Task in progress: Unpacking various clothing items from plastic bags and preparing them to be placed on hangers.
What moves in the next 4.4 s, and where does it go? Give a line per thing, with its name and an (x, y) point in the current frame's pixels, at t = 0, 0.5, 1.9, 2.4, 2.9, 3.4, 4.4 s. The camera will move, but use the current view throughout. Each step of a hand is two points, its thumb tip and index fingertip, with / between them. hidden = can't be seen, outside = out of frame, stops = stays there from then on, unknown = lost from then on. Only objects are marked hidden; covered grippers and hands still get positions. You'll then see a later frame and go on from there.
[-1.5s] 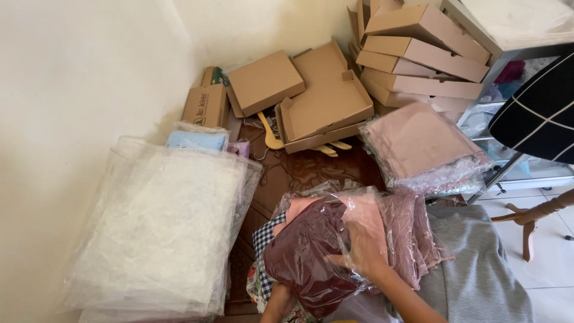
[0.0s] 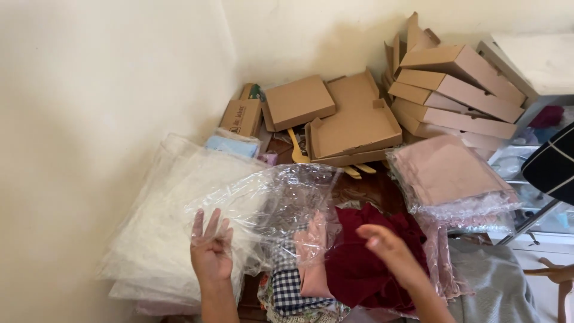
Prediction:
clear plastic bag: (274, 211) (291, 174) (338, 200) (340, 209) (351, 213) (355, 214) (362, 233)
left hand: (220, 241)/(202, 212) (228, 228)/(234, 217) (276, 248)/(277, 237) (298, 265)/(294, 254) (290, 266)/(289, 258) (315, 281)/(319, 286) (292, 259)/(299, 264)
right hand: (370, 239)/(368, 226) (366, 212)/(364, 209) (411, 222)/(402, 215) (400, 224)/(394, 224) (401, 227)/(403, 233) (386, 235)/(382, 232) (404, 260)/(410, 267)

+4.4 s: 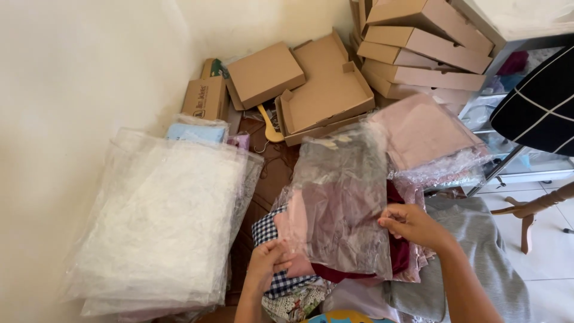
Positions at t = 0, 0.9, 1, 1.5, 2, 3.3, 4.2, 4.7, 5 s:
clear plastic bag: (339, 202) (342, 200) (344, 192) (348, 202) (353, 209) (263, 197) (182, 203) (173, 206) (173, 206)
left hand: (274, 237)/(282, 240) (310, 252)/(308, 238) (318, 248)/(318, 234) (285, 206)/(296, 213) (281, 205)/(290, 207) (186, 238)/(216, 222) (125, 249)/(106, 243) (174, 262)/(124, 269) (213, 255)/(194, 246)
right hand: (380, 222)/(387, 228) (396, 214)/(412, 197) (358, 238)/(365, 205) (362, 269)/(356, 265) (393, 266)/(389, 260) (298, 181)/(297, 182) (221, 194)/(226, 187) (200, 199)/(234, 171) (207, 197)/(236, 172)

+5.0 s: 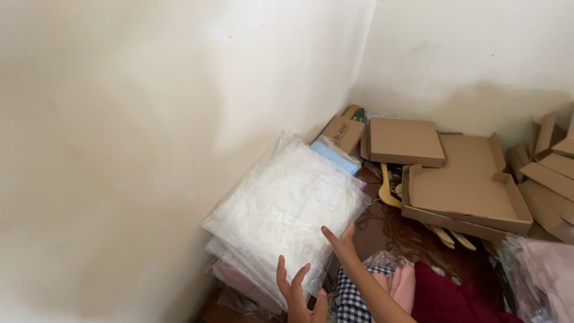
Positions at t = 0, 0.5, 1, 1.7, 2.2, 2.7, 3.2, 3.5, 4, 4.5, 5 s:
maroon garment: (453, 298) (453, 298) outside outside outside outside stops
pink garment: (397, 287) (397, 287) (395, 308) (380, 293) (386, 286) (370, 286) stops
nested open cardboard boxes: (465, 191) (465, 191) (465, 191) (465, 191) (465, 191) (465, 191) (465, 191) (476, 198) (473, 176) stops
wooden hanger: hidden hidden hidden hidden hidden hidden hidden hidden (429, 209) (422, 207) (416, 204)
pale wooden hanger: hidden hidden hidden hidden hidden hidden hidden hidden (412, 218) (408, 216) (392, 204)
left hand: (318, 287)/(306, 266) (354, 320)/(355, 305) outside outside/(383, 310) (424, 314)/(431, 285) (419, 302)/(410, 292) (424, 263)/(423, 273) (420, 214)/(419, 215) (427, 192)/(420, 183) stops
right hand: (323, 227)/(352, 220) (374, 277)/(385, 255) outside outside outside (455, 288)/(449, 278) (434, 249)/(459, 239) (436, 251)/(457, 241) (431, 233)/(450, 224) (431, 239)/(443, 225) (430, 246)/(438, 233)

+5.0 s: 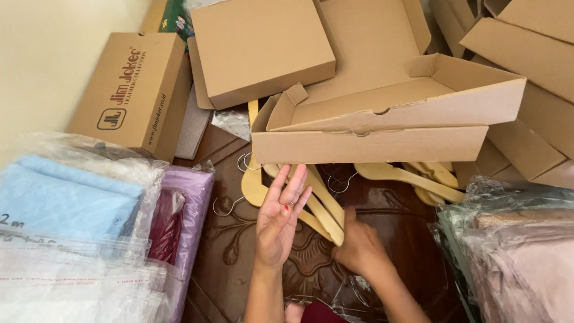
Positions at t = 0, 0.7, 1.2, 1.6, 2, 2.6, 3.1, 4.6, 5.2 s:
maroon garment: (321, 315) (321, 315) (321, 315) (321, 315) (321, 315) (321, 315) (331, 299) (305, 294) (297, 277)
pink garment: (294, 313) (294, 313) (294, 313) (294, 313) (294, 313) (294, 313) (294, 313) outside outside
nested open cardboard boxes: (381, 99) (383, 98) (371, 115) (381, 116) (353, 127) stops
wooden hanger: (305, 175) (300, 184) (289, 213) (282, 217) (272, 247) outside outside outside outside
pale wooden hanger: (278, 172) (273, 185) (259, 208) (258, 210) (265, 208) stops
yellow wooden hanger: (255, 188) (255, 232) (249, 266) (254, 274) stops
left hand: (288, 206)/(286, 164) (294, 209)/(286, 164) (304, 202)/(290, 172) (309, 207)/(301, 177) (334, 301)/(330, 244) outside outside outside outside
right hand: (340, 250)/(349, 214) (367, 280)/(367, 229) (373, 302)/(360, 259) (366, 283)/(357, 261) (364, 306)/(362, 285) outside outside outside outside

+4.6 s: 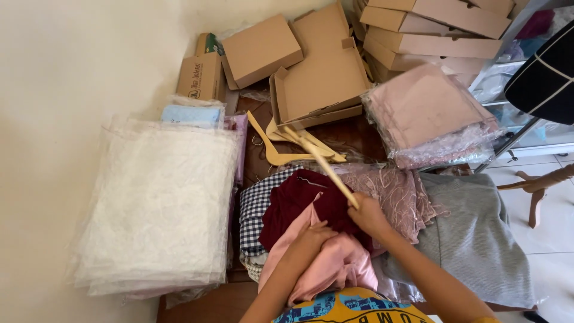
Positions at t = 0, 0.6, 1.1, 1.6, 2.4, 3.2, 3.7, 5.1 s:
maroon garment: (309, 205) (303, 197) (341, 211) (341, 216) (335, 218) (353, 192) (343, 195) (312, 187)
pink garment: (318, 260) (314, 262) (246, 245) (256, 253) stops
wooden hanger: (321, 161) (327, 161) (378, 143) (355, 134) (326, 105) (385, 13) (435, 136) (348, 151)
left hand: (331, 242)/(331, 219) (323, 262)/(323, 243) (273, 230)/(270, 212) (351, 211)/(344, 208) (340, 210)/(338, 209) (337, 217)/(318, 198) (299, 147)/(305, 148) (314, 175)/(309, 137)
right hand: (350, 208)/(352, 204) (352, 218)/(351, 211) (387, 222)/(398, 210) (386, 217)/(403, 203) (344, 190)/(355, 190) (364, 165)/(391, 163) (438, 210)/(438, 214) (392, 196)/(391, 191)

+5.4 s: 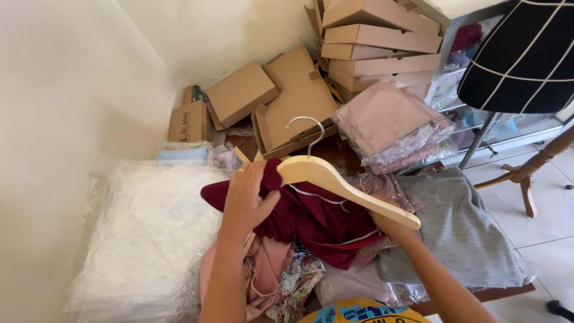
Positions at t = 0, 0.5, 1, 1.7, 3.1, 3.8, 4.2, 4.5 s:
maroon garment: (300, 215) (307, 213) (308, 223) (352, 200) (375, 232) (378, 233) (373, 230) (370, 235)
wooden hanger: (309, 170) (303, 168) (318, 174) (422, 135) (435, 193) stops
left hand: (276, 192)/(270, 162) (266, 192)/(264, 166) (286, 193)/(280, 166) (277, 233)/(280, 221) (324, 239)/(324, 229) (329, 232)/(326, 229) (336, 236)/(325, 237) (311, 227)/(300, 233)
right hand: (370, 205)/(370, 201) (400, 202)/(393, 205) (365, 216)/(369, 201) (426, 214)/(434, 203) (335, 235)/(338, 242) (341, 243)/(343, 238) (346, 240)/(343, 236) (385, 223)/(382, 216)

